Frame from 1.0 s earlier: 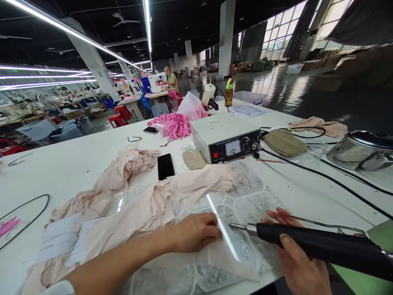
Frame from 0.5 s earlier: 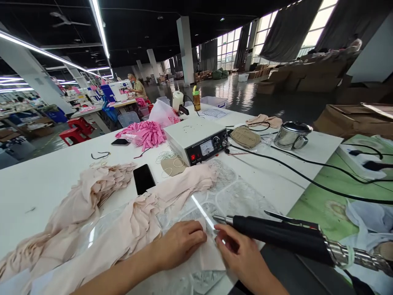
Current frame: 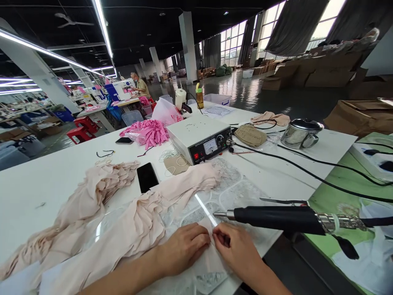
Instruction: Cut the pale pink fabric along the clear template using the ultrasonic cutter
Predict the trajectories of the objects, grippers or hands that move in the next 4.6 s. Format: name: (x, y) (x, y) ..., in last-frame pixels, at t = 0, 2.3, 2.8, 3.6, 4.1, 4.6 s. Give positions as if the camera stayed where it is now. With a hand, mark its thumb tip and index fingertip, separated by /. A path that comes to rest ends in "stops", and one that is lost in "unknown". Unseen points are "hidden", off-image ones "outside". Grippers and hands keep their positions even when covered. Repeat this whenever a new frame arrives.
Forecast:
black handheld ultrasonic cutter: (282, 219) (288, 224) (285, 225) (276, 228) (278, 228) (274, 229)
single pale pink fabric piece: (209, 256) (218, 254) (216, 257) stops
left hand: (208, 244)/(211, 245) (213, 273)/(218, 249) (216, 278)/(220, 253) (218, 282)/(220, 254) (216, 284)/(220, 252) (217, 286)/(221, 252)
right hand: (216, 232)/(215, 242) (265, 225)/(269, 204) (283, 216)/(273, 209) (270, 223)/(260, 217) (268, 220)/(258, 215) (263, 223)/(255, 218)

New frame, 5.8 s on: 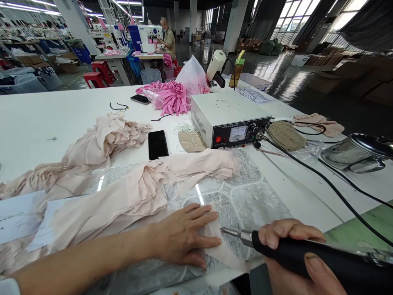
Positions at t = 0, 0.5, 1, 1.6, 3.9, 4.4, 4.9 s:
black handheld ultrasonic cutter: (310, 257) (312, 264) (327, 276) outside hidden (316, 252) (295, 235)
single pale pink fabric piece: (214, 247) (214, 247) (216, 249) (217, 250) (200, 250) (206, 250) (205, 249)
left hand: (209, 271)/(220, 243) (210, 272)/(220, 242) (210, 275)/(220, 243) (208, 278)/(224, 245) (191, 265)/(191, 258) (206, 246)/(212, 223) (207, 243)/(213, 224)
right hand: (307, 249)/(294, 240) (302, 250)/(290, 245) (325, 268)/(305, 255) (351, 292)/(325, 271) unknown

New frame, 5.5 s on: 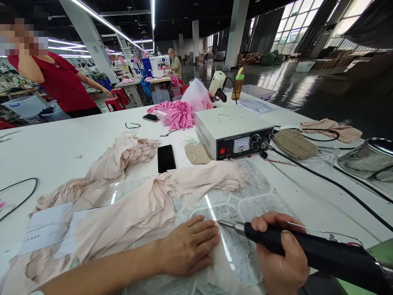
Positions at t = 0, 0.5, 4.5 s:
single pale pink fabric piece: (216, 265) (217, 266) (135, 249)
left hand: (215, 263)/(222, 239) (218, 265)/(222, 242) (114, 239)/(122, 241)
right hand: (282, 228)/(281, 224) (282, 228)/(281, 224) (146, 211)/(156, 221)

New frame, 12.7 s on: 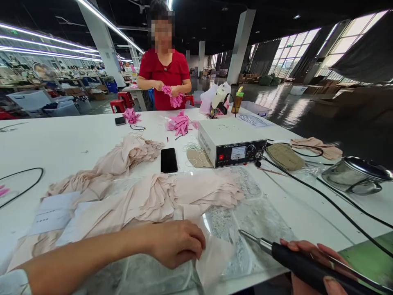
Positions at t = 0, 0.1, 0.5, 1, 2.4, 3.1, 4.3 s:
black handheld ultrasonic cutter: hidden (321, 277) (336, 284) (329, 278) hidden (322, 263) (306, 244)
left hand: (195, 254)/(198, 266) (194, 258)/(199, 270) (196, 244)/(188, 242) (213, 248)/(222, 242) (218, 246)/(233, 240) (218, 246)/(234, 236) (217, 247)/(234, 236)

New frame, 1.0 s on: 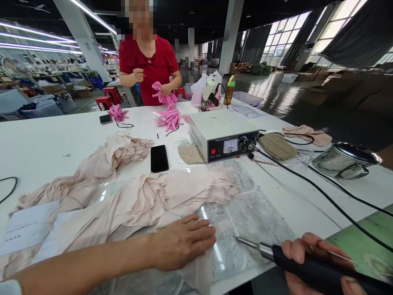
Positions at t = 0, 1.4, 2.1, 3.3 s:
black handheld ultrasonic cutter: (322, 275) hidden (315, 259) (299, 243)
single pale pink fabric piece: (198, 262) (201, 254) stops
left hand: (206, 251)/(215, 243) (211, 247)/(227, 239) (211, 248)/(228, 235) (210, 249)/(227, 235)

